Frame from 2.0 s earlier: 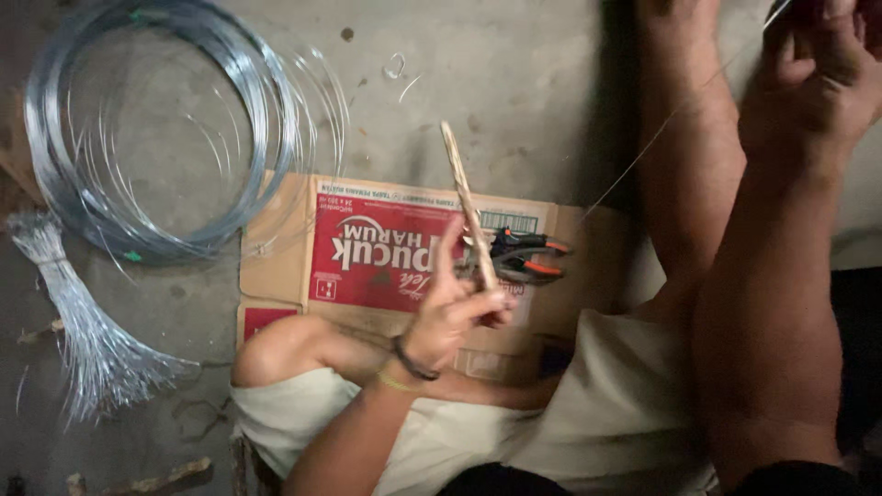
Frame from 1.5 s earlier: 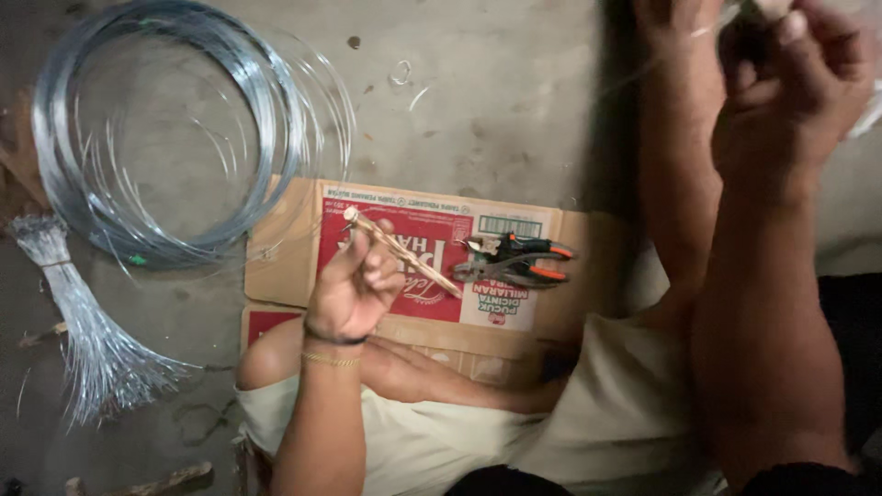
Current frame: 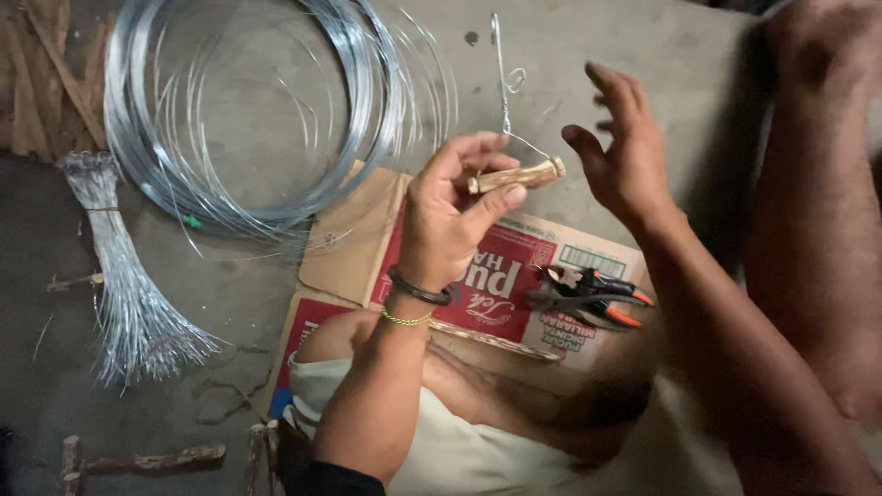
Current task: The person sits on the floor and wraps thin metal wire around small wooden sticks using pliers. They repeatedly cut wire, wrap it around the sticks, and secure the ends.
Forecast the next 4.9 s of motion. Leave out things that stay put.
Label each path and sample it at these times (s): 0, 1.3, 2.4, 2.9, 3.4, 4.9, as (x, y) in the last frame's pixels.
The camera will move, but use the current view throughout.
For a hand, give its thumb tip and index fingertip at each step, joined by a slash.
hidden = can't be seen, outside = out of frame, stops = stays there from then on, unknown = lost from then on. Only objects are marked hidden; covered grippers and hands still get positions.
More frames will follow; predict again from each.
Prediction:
short wooden stick with wire hook: (518, 176) (578, 283) (565, 275) (534, 237) (540, 245) (554, 265)
left hand: (518, 192)/(500, 142) (607, 301)/(610, 270) (604, 297)/(582, 266) (571, 243)/(549, 224) (573, 254)/(558, 234) (589, 283)/(578, 256)
right hand: (566, 136)/(582, 83) (667, 309)/(654, 277) (605, 252)/(607, 247) (585, 274)/(584, 258) (597, 281)/(596, 268) (592, 253)/(592, 246)

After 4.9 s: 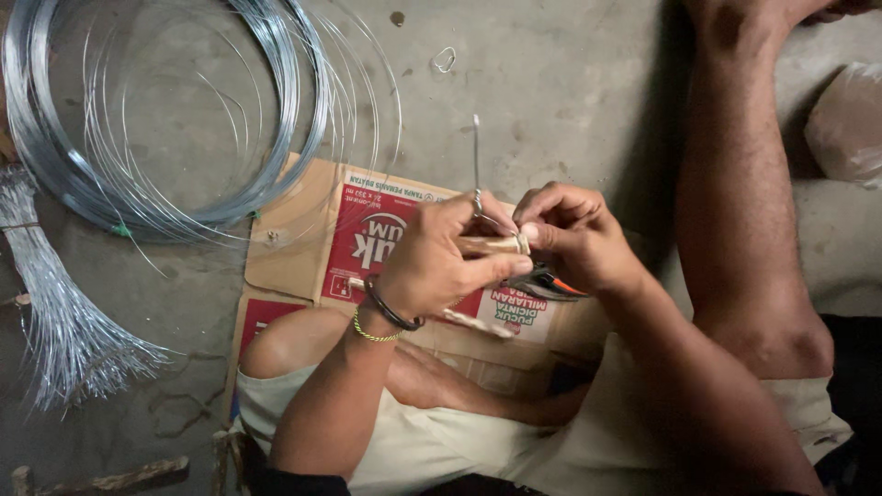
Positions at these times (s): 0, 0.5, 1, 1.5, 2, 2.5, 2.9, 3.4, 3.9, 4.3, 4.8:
short wooden stick with wire hook: (491, 245) (473, 218) (487, 225) (491, 215) (489, 215) (487, 220) (490, 218) (492, 204) (489, 197) (487, 203) (468, 204)
left hand: (524, 261)/(511, 235) (495, 221)/(498, 195) (503, 230)/(514, 196) (504, 223)/(513, 185) (506, 221)/(507, 187) (483, 193)/(510, 194) (514, 224)/(530, 199) (490, 204)/(504, 186) (485, 197)/(497, 181) (480, 206)/(495, 187) (456, 209)/(470, 187)
right hand: (529, 231)/(529, 224) (517, 243)/(517, 228) (522, 226)/(524, 221) (525, 219)/(525, 213) (543, 207)/(534, 220) (535, 214)/(527, 224) (535, 213)/(524, 220) (528, 232)/(515, 225) (529, 241)/(516, 230) (552, 231)/(535, 227) (551, 290)/(548, 263)

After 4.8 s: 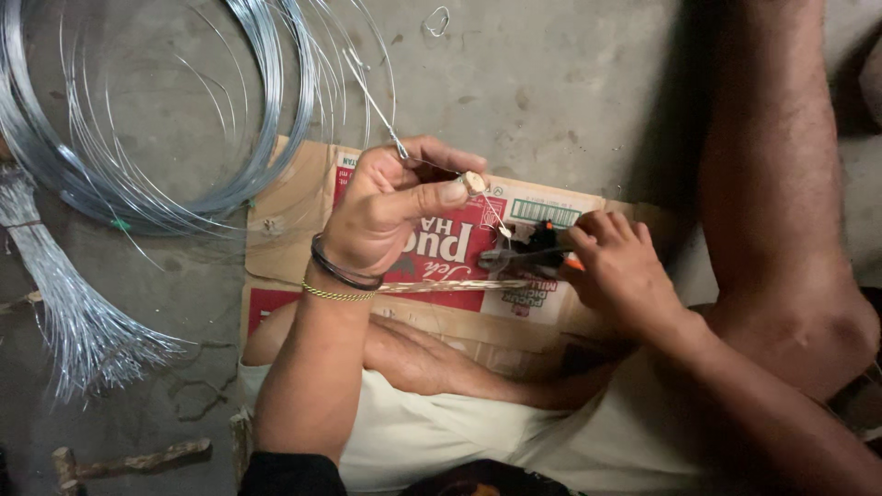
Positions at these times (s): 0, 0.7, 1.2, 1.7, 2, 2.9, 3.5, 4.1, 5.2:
short wooden stick with wire hook: (469, 183) (470, 192) (491, 204) (490, 249) (492, 254) (493, 226) (483, 217) (497, 238) (488, 224)
grey metal pliers: (531, 259) (530, 247) (577, 239) (569, 315) (565, 320) (541, 262) (565, 294) (550, 318) (536, 259)
left hand: (455, 189)/(470, 165) (459, 198)/(472, 172) (479, 212)/(492, 186) (469, 262)/(481, 234) (472, 272)/(484, 242) (483, 229)/(500, 209) (471, 222)/(488, 201) (482, 247)/(496, 231) (476, 221)/(492, 202)
right hand: (570, 269)/(566, 240) (543, 274)/(538, 240) (582, 253)/(542, 252) (600, 314)/(553, 350) (595, 320)/(552, 357) (553, 298)/(557, 278) (576, 327)/(554, 320) (572, 330)/(534, 350) (541, 298)/(541, 289)

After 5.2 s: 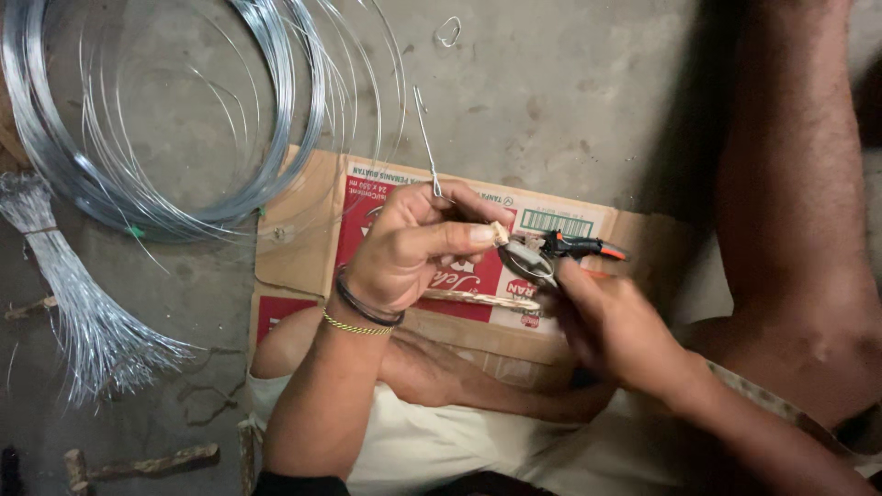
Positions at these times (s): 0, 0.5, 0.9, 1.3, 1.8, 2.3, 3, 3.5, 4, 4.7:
short wooden stick with wire hook: (495, 234) (500, 242) (504, 246) (503, 230) (497, 218) (507, 253) (516, 262) (517, 260) (512, 231) (518, 257)
grey metal pliers: (543, 271) (551, 321) (557, 315) (549, 267) (546, 311) (558, 332) (550, 332) (550, 326) (553, 314) (556, 318)
left hand: (483, 232)/(500, 212) (483, 246)/(484, 227) (491, 251)/(489, 229) (496, 229)/(495, 214) (482, 221)/(481, 206) (487, 255)/(500, 235) (496, 263)/(506, 245) (499, 259)/(509, 242) (495, 236)/(497, 218) (499, 253)/(508, 234)
right hand: (549, 307)/(549, 298) (574, 325)/(543, 352) (577, 324)/(557, 348) (552, 307)/(574, 301) (563, 326)/(525, 336) (578, 339)/(542, 366) (560, 351)/(540, 367) (539, 349)/(537, 359) (566, 336)/(534, 351) (563, 342)/(531, 341)

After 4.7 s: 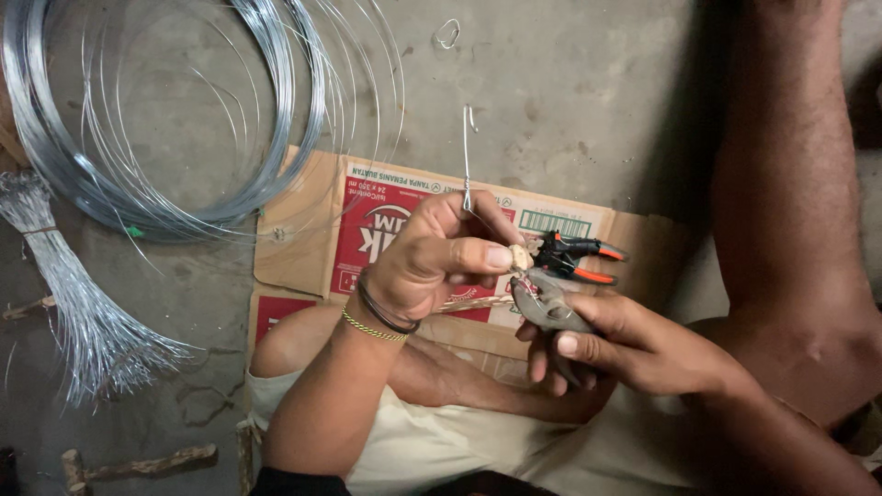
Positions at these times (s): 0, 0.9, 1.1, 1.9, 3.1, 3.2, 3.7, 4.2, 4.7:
short wooden stick with wire hook: (517, 258) (509, 238) (504, 223) (514, 238) (517, 248) (517, 249) (512, 234) (514, 247) (513, 246)
grey metal pliers: (555, 318) (552, 274) (549, 260) (556, 311) (562, 324) (563, 325) (552, 272) (555, 322) (551, 286)
left hand: (498, 253)/(507, 234) (496, 236)/(499, 223) (490, 220)/(495, 210) (498, 239)/(499, 222) (500, 249)/(501, 231) (499, 250)/(502, 232) (496, 232)/(498, 220) (495, 247)/(499, 230) (497, 238)/(497, 226)
right hand: (562, 342)/(531, 342) (569, 310)/(569, 281) (554, 300)/(549, 287) (561, 335)/(535, 349) (572, 343)/(543, 362) (577, 343)/(550, 365) (559, 319)/(552, 305) (566, 346)/(534, 359) (561, 318)/(567, 309)

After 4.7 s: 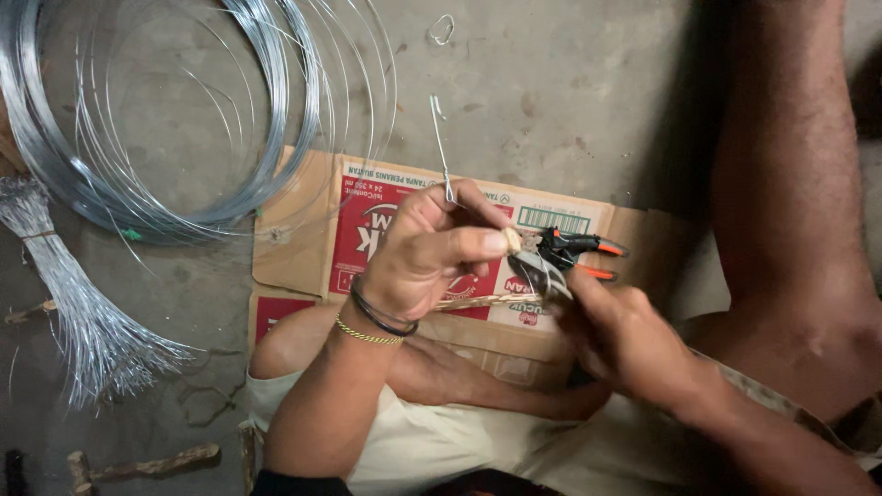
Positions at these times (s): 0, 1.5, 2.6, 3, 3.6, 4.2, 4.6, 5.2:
short wooden stick with wire hook: (509, 241) (509, 242) (463, 220) (477, 211) (396, 200) (352, 178) (425, 204) (308, 157)
grey metal pliers: (549, 281) (553, 319) (543, 253) (517, 229) stops
left hand: (492, 234)/(492, 221) (492, 244)/(498, 229) (460, 193)/(463, 195) (474, 222)/(471, 196) (396, 217)/(386, 188) (352, 188)/(341, 166) (425, 211)/(416, 186) (323, 178)/(290, 149)
right hand: (559, 313)/(564, 304) (575, 334)/(538, 356) (554, 282)/(554, 265) (554, 223)/(554, 172) (522, 246)/(510, 238) (499, 253)/(484, 238) (474, 235)/(456, 246) (498, 234)/(522, 189)

